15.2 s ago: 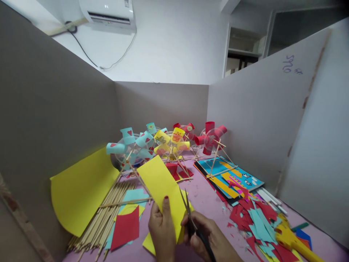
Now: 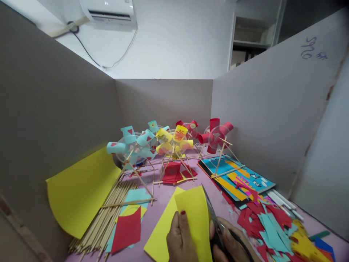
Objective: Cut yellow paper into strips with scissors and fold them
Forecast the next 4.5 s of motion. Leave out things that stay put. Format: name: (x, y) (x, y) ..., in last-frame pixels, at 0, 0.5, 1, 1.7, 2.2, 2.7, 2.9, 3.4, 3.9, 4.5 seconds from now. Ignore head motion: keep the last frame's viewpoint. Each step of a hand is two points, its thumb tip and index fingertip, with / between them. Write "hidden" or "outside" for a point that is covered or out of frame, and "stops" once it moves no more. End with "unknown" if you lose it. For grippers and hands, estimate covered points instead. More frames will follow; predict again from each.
black-handled scissors: hidden hidden (236, 210) (218, 208) (221, 207) (225, 205) (222, 207) (222, 207) (223, 205) (213, 214)
folded yellow paper strip: (195, 222) (196, 222) (195, 224) (206, 230) (211, 223) (213, 221) (213, 224) (213, 224) (213, 225) (210, 231)
folded yellow paper strip: (162, 229) (162, 229) (162, 229) (162, 229) (162, 229) (162, 229) (174, 222) (176, 230) (179, 222) (193, 224)
left hand: (184, 211)/(190, 224) (184, 211)/(190, 223) (181, 206)/(186, 213) (190, 207)/(195, 211) (205, 220)/(208, 215) (190, 215)/(194, 216) (176, 215)/(173, 205) (170, 220)/(167, 210) (172, 204)/(173, 211) (183, 204)/(184, 207)

